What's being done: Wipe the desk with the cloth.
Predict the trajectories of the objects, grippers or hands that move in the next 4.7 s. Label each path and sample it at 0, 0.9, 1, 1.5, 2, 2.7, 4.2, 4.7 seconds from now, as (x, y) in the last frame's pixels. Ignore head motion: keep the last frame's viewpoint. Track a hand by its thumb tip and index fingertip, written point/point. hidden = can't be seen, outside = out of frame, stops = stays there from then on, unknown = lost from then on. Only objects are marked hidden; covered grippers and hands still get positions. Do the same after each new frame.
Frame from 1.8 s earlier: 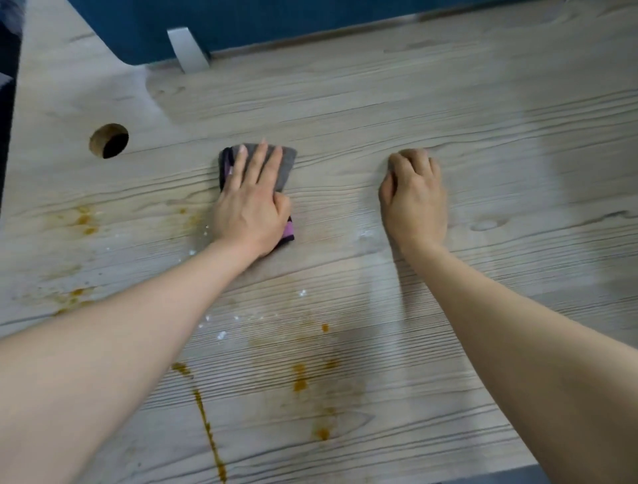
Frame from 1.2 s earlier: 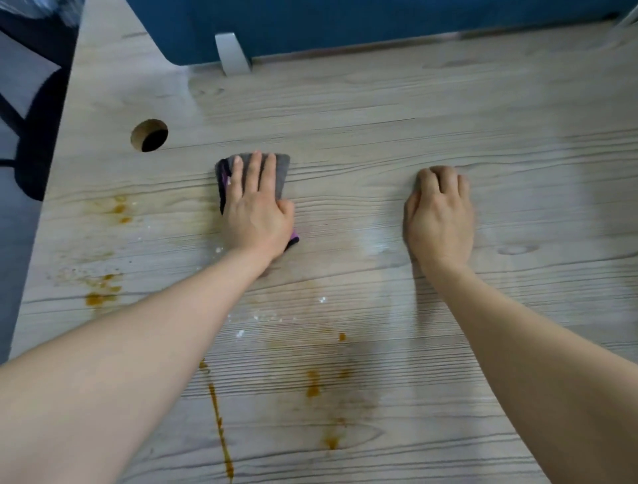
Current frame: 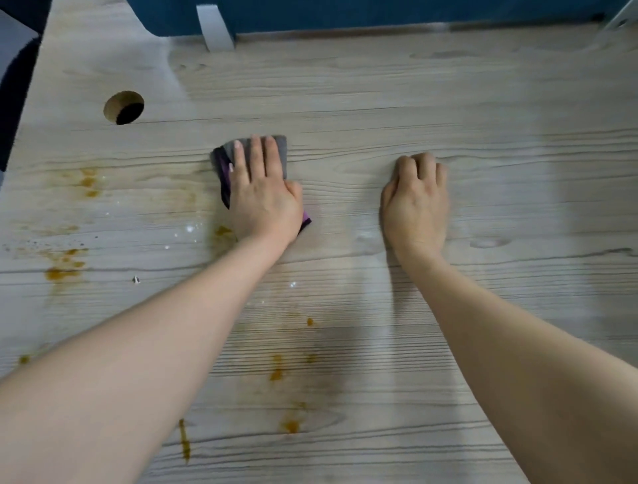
gray and purple cloth: (258, 184) (393, 234) (324, 234) (248, 235) (225, 253) (254, 273) (367, 325) (224, 364)
left hand: (283, 178)/(263, 134) (413, 236)/(424, 187) (344, 230)/(343, 181) (269, 225)/(255, 182) (249, 244)/(233, 198) (284, 267)/(259, 222) (391, 328)/(399, 275) (249, 360)/(243, 306)
right hand: (402, 178)/(404, 173) (489, 216)/(479, 196) (478, 220)/(469, 198) (384, 218)/(378, 203) (374, 223)/(378, 207) (440, 255)/(430, 225) (475, 291)/(473, 274) (420, 323)/(419, 303)

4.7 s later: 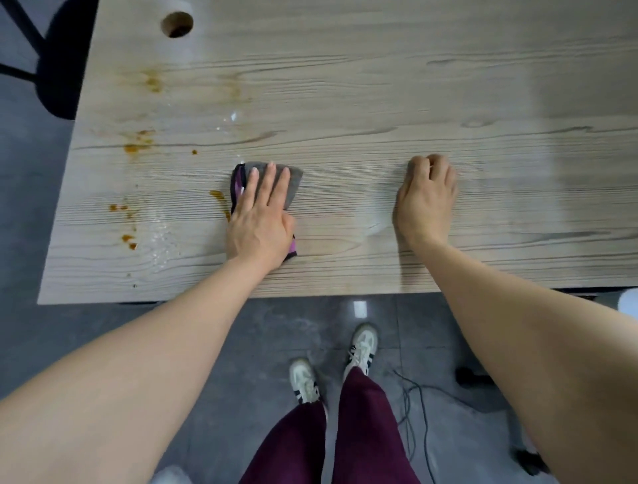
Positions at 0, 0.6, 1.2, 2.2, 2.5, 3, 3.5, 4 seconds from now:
gray and purple cloth: (265, 209) (274, 204) (270, 223) (265, 231) (308, 251) (284, 223) (273, 198) (267, 179)
left hand: (285, 207)/(280, 163) (291, 199)/(287, 159) (293, 216)/(281, 176) (286, 221)/(279, 183) (325, 253)/(332, 212) (302, 223)/(308, 183) (289, 195)/(293, 155) (284, 173)/(283, 134)
right hand: (418, 181)/(418, 169) (417, 185)/(413, 172) (424, 180)/(422, 161) (407, 222)/(408, 198) (373, 212)/(379, 186) (356, 195)/(358, 173) (346, 176)/(341, 158) (350, 170)/(343, 156)

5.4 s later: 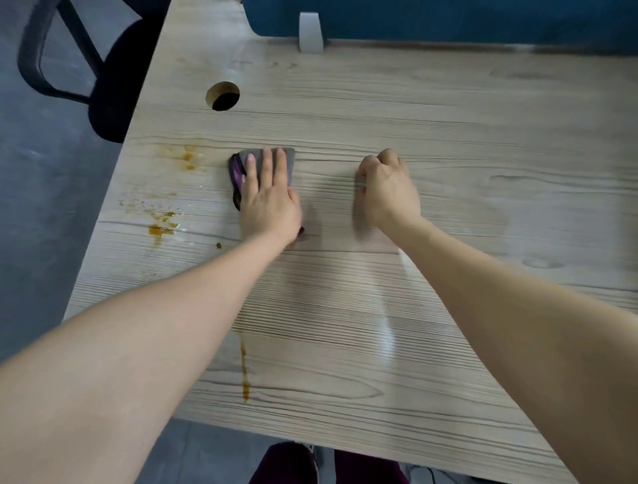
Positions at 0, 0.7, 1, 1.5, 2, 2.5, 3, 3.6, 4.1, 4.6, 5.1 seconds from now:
gray and purple cloth: (264, 191) (293, 191) (235, 172) (253, 166) (273, 176) (241, 165) (238, 163) (177, 145) (144, 138) (146, 132) (137, 149)
left hand: (287, 183)/(276, 144) (313, 192)/(312, 150) (256, 168)/(245, 131) (252, 161)/(248, 153) (290, 151)/(285, 121) (265, 148)/(265, 121) (262, 150)/(267, 120) (200, 126)/(199, 100) (160, 118)/(159, 93) (163, 111)/(160, 89) (153, 128)/(148, 103)
right hand: (374, 180)/(367, 170) (369, 172)/(363, 162) (367, 173)/(365, 161) (363, 176)/(362, 159) (360, 179)/(364, 162) (331, 167)/(329, 151) (312, 166)/(310, 158) (293, 162)/(286, 146) (263, 163)/(268, 137) stops

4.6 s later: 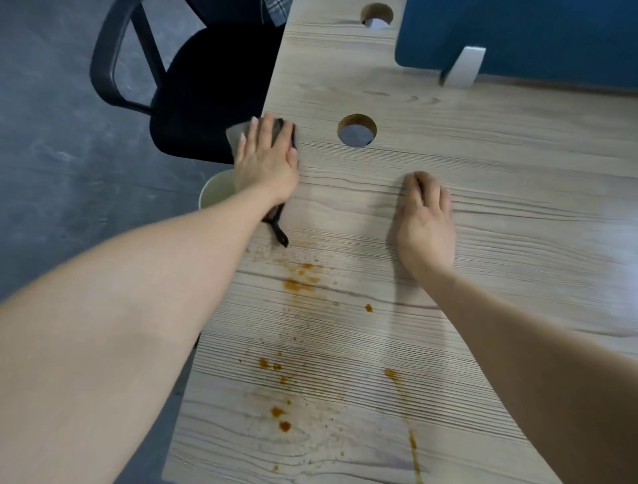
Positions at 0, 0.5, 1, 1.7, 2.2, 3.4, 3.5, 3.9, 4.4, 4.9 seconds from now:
gray and purple cloth: (264, 165) (255, 183) (279, 215) (315, 224) (387, 263) (406, 282) (381, 270) (438, 318) (417, 316) (262, 282)
left hand: (291, 144)/(285, 118) (279, 163)/(272, 133) (312, 203)/(314, 168) (351, 212)/(350, 177) (425, 262)/(438, 223) (453, 284)/(462, 242) (425, 265)/(424, 224) (481, 318)/(491, 274) (459, 318)/(468, 273) (297, 270)/(291, 230)
right hand: (408, 211)/(412, 180) (406, 210)/(411, 179) (428, 215)/(424, 193) (495, 276)/(506, 260) (512, 290)/(522, 274) (536, 315)/(549, 298) (536, 315)/(549, 299) (544, 316)/(554, 297) (543, 316)/(549, 295) (392, 295)/(393, 269)

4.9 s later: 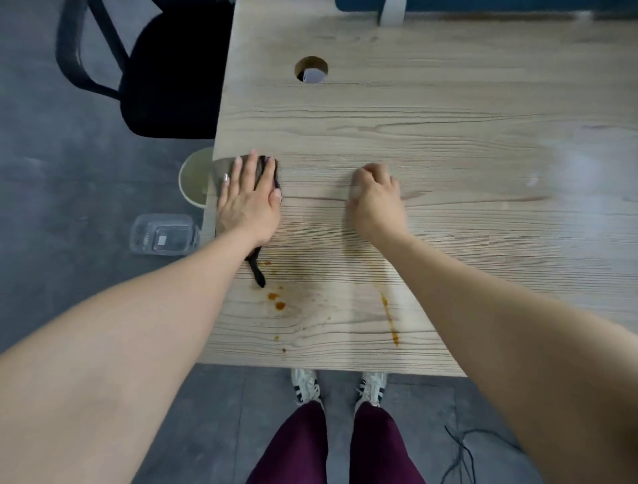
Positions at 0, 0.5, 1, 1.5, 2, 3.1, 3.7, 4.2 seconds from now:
gray and purple cloth: (247, 202) (226, 189) (227, 192) (333, 201) (357, 209) (392, 229) (421, 238) (388, 243)
left hand: (276, 186)/(267, 154) (250, 172)/(240, 142) (249, 174)/(237, 144) (362, 201)/(369, 165) (392, 198)/(388, 163) (430, 218)/(422, 182) (459, 233)/(460, 196) (425, 232)/(419, 195)
right hand: (357, 195)/(356, 176) (352, 197)/(357, 175) (352, 197)/(358, 172) (436, 216)/(426, 198) (486, 233)/(487, 223) (481, 241)/(489, 223) stops

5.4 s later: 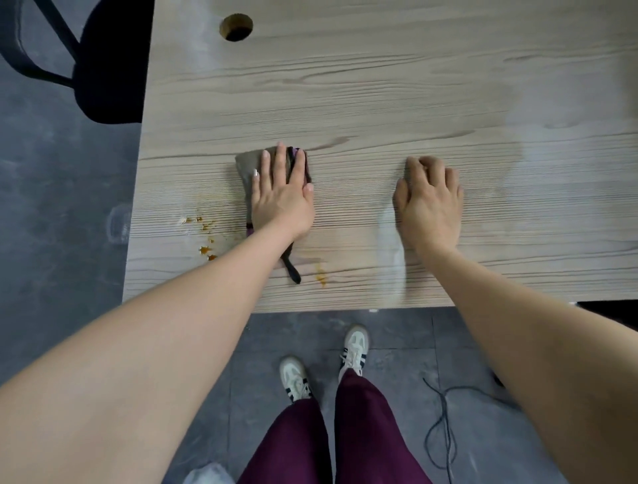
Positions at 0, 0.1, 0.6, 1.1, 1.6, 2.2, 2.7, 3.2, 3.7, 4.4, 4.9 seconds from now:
gray and purple cloth: (275, 194) (275, 194) (279, 191) (326, 185) (345, 194) (356, 233) (352, 254) (332, 252) (209, 262) (284, 207) (216, 195)
left hand: (305, 180)/(294, 145) (303, 179)/(294, 144) (207, 215)/(208, 179) (219, 212)/(211, 180) (219, 212)/(208, 178) (232, 241)/(230, 204) (228, 264)/(232, 229) (188, 272)/(189, 237) (141, 277)/(128, 245) (131, 234)/(126, 213) (135, 234)/(129, 213)
right hand: (406, 181)/(412, 165) (407, 180)/(413, 166) (246, 176)/(252, 153) (294, 178)/(305, 143) (318, 191)/(326, 154) (323, 230)/(334, 191) (322, 250)/(333, 209) (302, 246)/(318, 207) (184, 271)/(181, 225) (253, 208)/(270, 167) (182, 195)/(191, 152)

